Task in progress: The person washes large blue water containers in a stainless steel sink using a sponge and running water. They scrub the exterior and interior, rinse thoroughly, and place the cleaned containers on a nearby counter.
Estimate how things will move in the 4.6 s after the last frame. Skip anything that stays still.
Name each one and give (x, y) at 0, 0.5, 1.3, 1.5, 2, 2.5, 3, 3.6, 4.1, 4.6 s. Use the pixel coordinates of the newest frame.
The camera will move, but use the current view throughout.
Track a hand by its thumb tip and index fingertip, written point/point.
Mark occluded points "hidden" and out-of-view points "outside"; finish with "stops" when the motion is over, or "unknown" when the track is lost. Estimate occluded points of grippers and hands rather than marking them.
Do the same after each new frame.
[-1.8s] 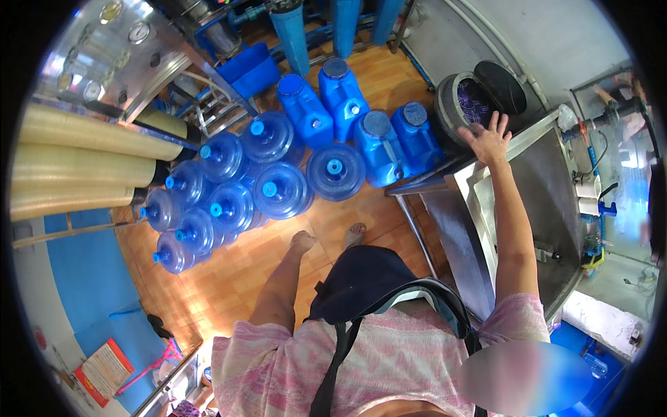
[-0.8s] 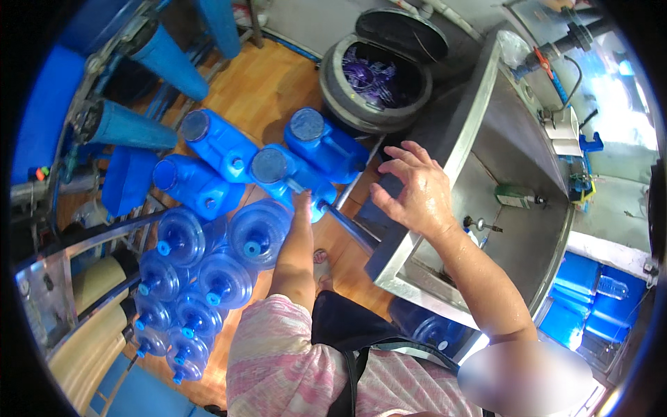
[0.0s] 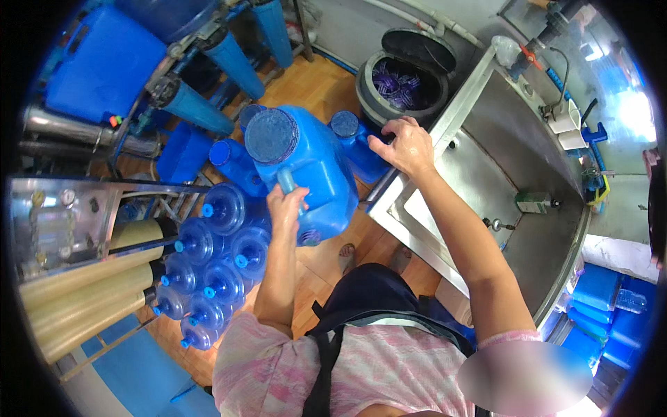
blue rectangular water container: (304, 175) (253, 158) (515, 215) (523, 208) (521, 196) (509, 180) (511, 183) stops
large round blue lid: (271, 136) (117, 369) (562, 197) (567, 192) (564, 180) (566, 184) (565, 185) (564, 183) (565, 184) (557, 184)
small blue spout cap: (308, 238) (373, 239) (470, 238) hidden hidden hidden (479, 165) (474, 160) (473, 166) hidden
left hand: (306, 189)/(298, 187) (251, 347)/(227, 334) (507, 216)/(502, 206) (506, 221)/(513, 196) (489, 194)/(505, 181) (482, 139)/(463, 146) (486, 151)/(472, 160) (476, 156)/(467, 154) (480, 151)/(474, 160) (525, 162)/(523, 156)
right hand: (374, 141)/(388, 131) (435, 157)/(460, 132) (540, 202)/(557, 193) (524, 171)/(540, 157) (527, 168)/(534, 152) (532, 164)/(539, 151) (531, 167)/(538, 151) (531, 166)/(538, 150) (530, 168)/(538, 151) (537, 157)/(541, 154)

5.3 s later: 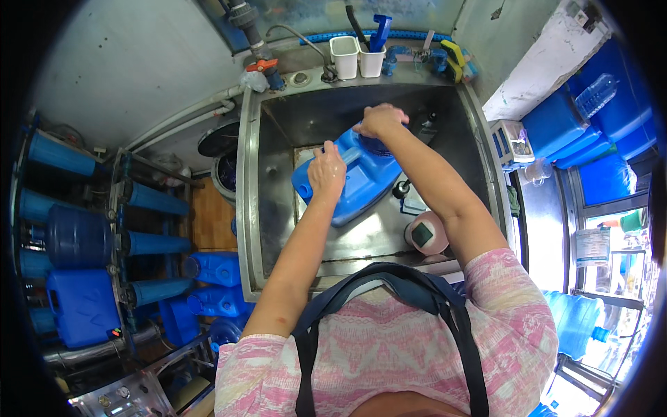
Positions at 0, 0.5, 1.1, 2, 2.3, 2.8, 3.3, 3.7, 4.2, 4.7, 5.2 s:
blue rectangular water container: (350, 173) (352, 172) (352, 172) (352, 171) (352, 171) (352, 181) (366, 152) (363, 181) (345, 152) (360, 172) (350, 181)
large round blue lid: (379, 134) (383, 132) (383, 132) (412, 87) (413, 78) stops
small blue spout cap: hidden hidden hidden (398, 85) (413, 69) hidden hidden hidden hidden hidden hidden
green and yellow sponge: (422, 235) (422, 235) (422, 235) (422, 235) (422, 235) (422, 235) (422, 235) (422, 235) (422, 235) (419, 237) (425, 202)
left hand: (336, 148)/(330, 149) (336, 148)/(330, 150) (337, 149)/(330, 150) (314, 98)/(299, 79) (275, 74)/(268, 61) (363, 162)/(348, 172) (377, 130)/(383, 141) (365, 186)/(361, 176) (357, 136)/(358, 139) (362, 141)/(355, 166) (248, 72)/(280, 76)
right hand: (360, 132)/(364, 117) (342, 136)/(349, 127) (369, 148)/(368, 112) (428, 91)/(423, 91) (421, 72)/(437, 84) (354, 83)/(329, 99) (356, 135)/(359, 145) (380, 124)/(382, 126) (342, 139)/(341, 146) (431, 246)/(426, 242) (427, 254)/(420, 251)

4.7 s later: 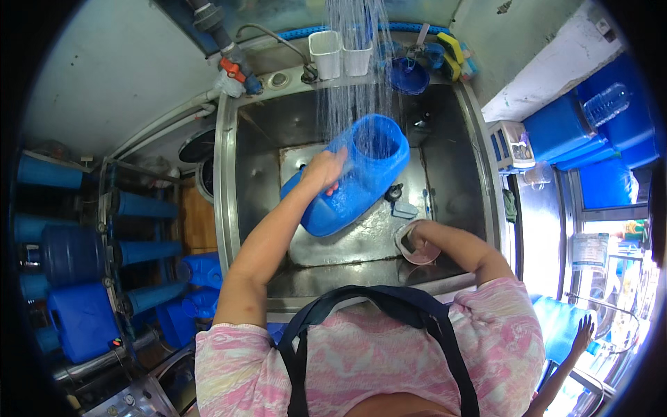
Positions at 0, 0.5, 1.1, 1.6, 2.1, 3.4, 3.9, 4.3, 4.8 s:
green and yellow sponge: (410, 242) (417, 207) (424, 158) (422, 126) (421, 130) (329, 194) (334, 197) (350, 188) (321, 164)
left hand: (347, 150)/(340, 177) (222, 77)/(258, 78) (275, 115)/(269, 113) (309, 173)/(300, 176) (307, 170)/(298, 175) (286, 169)/(295, 168) (324, 177)/(311, 159) (331, 197)/(305, 155) (332, 192)/(303, 153)
right hand: (422, 251)/(417, 246) (418, 259)/(412, 254) (423, 157)/(425, 148) (430, 110)/(428, 118) (434, 115)/(427, 121) (342, 213)/(322, 199) (343, 231)/(327, 205) (336, 227)/(330, 188) (342, 233)/(319, 189)

